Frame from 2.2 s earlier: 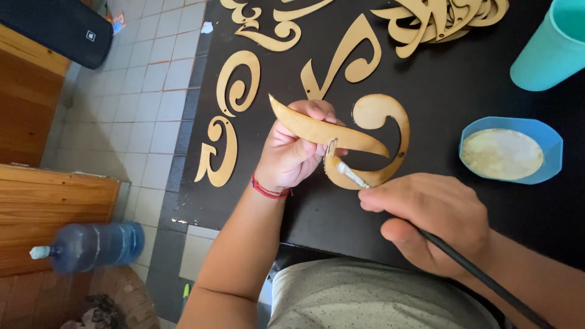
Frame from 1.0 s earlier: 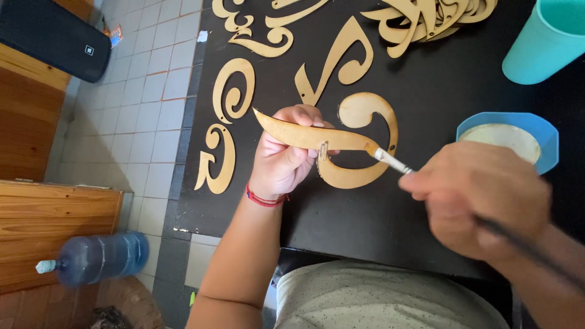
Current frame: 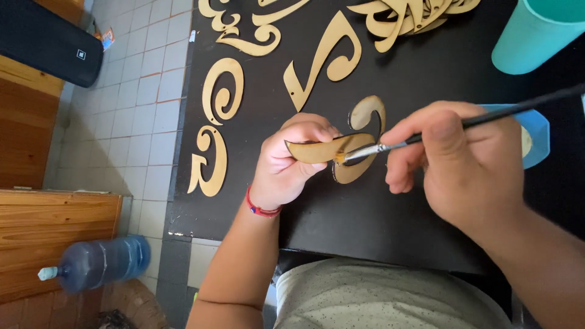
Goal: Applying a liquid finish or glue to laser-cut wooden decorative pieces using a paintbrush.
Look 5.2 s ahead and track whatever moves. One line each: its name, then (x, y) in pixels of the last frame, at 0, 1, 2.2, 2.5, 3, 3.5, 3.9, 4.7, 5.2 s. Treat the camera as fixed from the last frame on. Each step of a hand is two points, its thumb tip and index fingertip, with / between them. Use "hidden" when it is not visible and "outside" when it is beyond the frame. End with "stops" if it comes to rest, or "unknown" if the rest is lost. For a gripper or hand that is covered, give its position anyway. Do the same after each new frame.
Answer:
black-handled paintbrush: (457, 125) (434, 235) outside (572, 137) (494, 178) (482, 189) (477, 204) (487, 206) (495, 198)
wooden script letter P: (340, 148) (343, 144) (322, 139) (320, 146) (308, 149) (308, 153) (325, 161) (325, 163) (319, 168)
left hand: (324, 159)/(326, 140) (325, 152)/(328, 135) (291, 140)/(305, 110) (296, 135)/(320, 111) (281, 137)/(314, 116) (284, 139)/(322, 119) (306, 141)/(341, 131) (308, 146)/(341, 137) (302, 148)/(334, 144)
right hand: (436, 116)/(390, 141) (380, 212)/(365, 191) (557, 109)/(555, 114) outside (443, 162)/(451, 158) (432, 175)/(440, 171) (424, 190)/(432, 182) (441, 189)/(445, 186) (459, 180)/(472, 177)

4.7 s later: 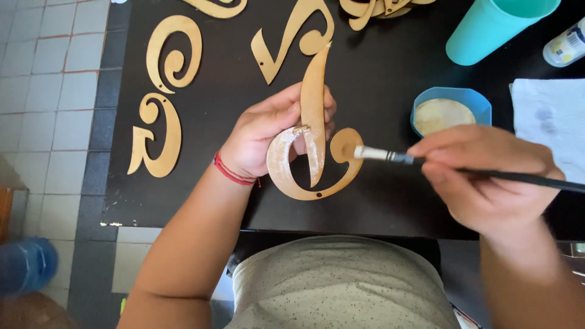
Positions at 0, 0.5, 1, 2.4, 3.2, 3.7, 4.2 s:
black-handled paintbrush: (466, 171) (474, 163) (464, 176) (460, 203) (458, 222) (402, 257) (466, 203)
wooden script letter P: (314, 133) (310, 135) (309, 135) (310, 132) (305, 120) (306, 120) (307, 128)
left hand: (299, 111)/(330, 105) (294, 113)/(326, 112) (292, 113)/(325, 112) (287, 111)/(321, 110) (278, 97)/(309, 86) (277, 98)/(309, 87) (285, 106)/(314, 101)
right hand: (424, 158)/(430, 154) (442, 148)/(454, 145) (429, 161)/(437, 160) (429, 195)/(429, 184) (447, 211)/(425, 201) (363, 234)/(369, 232) (426, 172)/(440, 177)

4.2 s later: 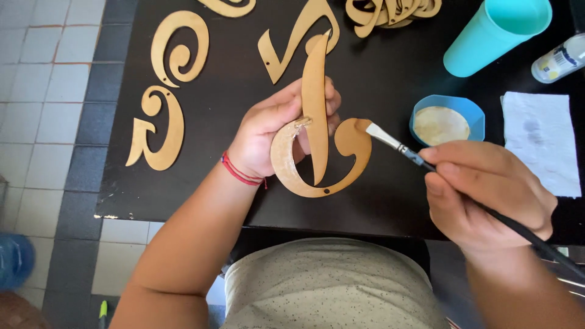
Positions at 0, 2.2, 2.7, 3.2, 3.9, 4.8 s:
black-handled paintbrush: (471, 198) hidden hidden (398, 169) (461, 164) (439, 90)
wooden script letter P: (316, 126) (243, 167) (250, 161) (221, 107) (219, 115) (219, 115)
wooden script letter Z: (294, 38) (294, 38) (294, 38) (294, 38) (330, 5) hidden
left hand: (301, 101)/(329, 99) (205, 193)/(219, 188) (226, 185)/(246, 167) (212, 134)/(216, 130) (297, 46)/(278, 48) (219, 19)/outside

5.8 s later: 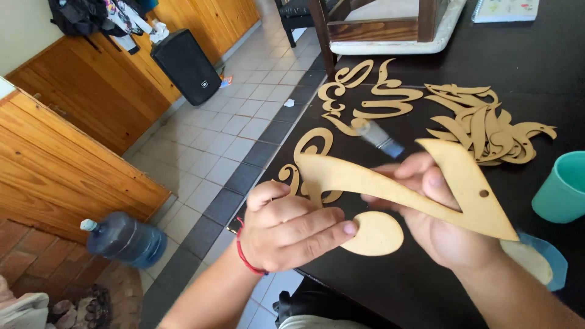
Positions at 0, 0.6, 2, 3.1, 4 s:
black-handled paintbrush: (402, 157) (485, 187) (359, 224) (365, 214) (420, 168)
wooden script letter Z: (398, 192) (360, 173) (348, 77) (389, 65) hidden
wooden script letter K: (481, 131) (481, 131) (481, 131) (481, 131) (410, 70)
left hand: (340, 221)/(351, 224) (297, 201)/(309, 208) (332, 99)/(339, 95) (401, 101)/(407, 96) (363, 114)/(354, 117)
right hand: (427, 178)/(395, 168) (429, 177)/(428, 158) (345, 221)/(344, 222) (356, 211)/(355, 211) (405, 176)/(395, 168)

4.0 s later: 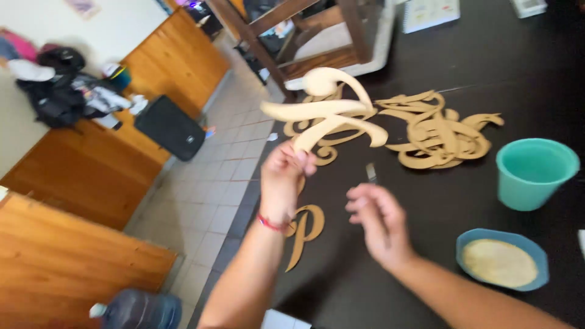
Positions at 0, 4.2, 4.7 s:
left hand: (308, 154)/(301, 158) (295, 209)/(299, 209) unknown

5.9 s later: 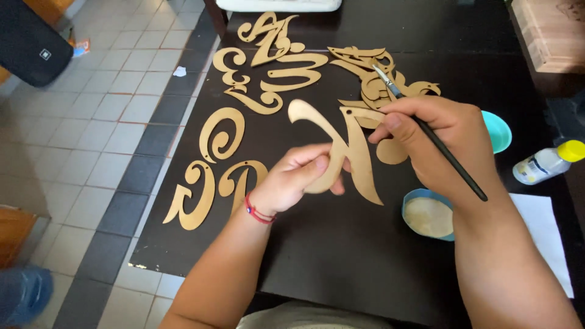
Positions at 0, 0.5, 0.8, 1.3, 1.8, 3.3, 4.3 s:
black-handled paintbrush: (425, 130) outside (512, 222) (523, 219) (442, 205) (465, 226) (469, 238)
wooden script letter K: (349, 148) (352, 149) (351, 153) (348, 151) (339, 146) (341, 153) (340, 157)
left hand: (325, 160)/(349, 168) (336, 153)/(360, 141) (349, 168)/(350, 173) (344, 165)/(348, 170) (325, 154)/(325, 177) (332, 158)/(322, 180) (332, 160)/(331, 182)
right hand: (388, 111)/(375, 118) (550, 196)/(508, 168) (484, 216)/(482, 209) (493, 207)/(488, 207) (439, 205)/(436, 191) (436, 201)/(430, 194) (435, 215)/(428, 209)

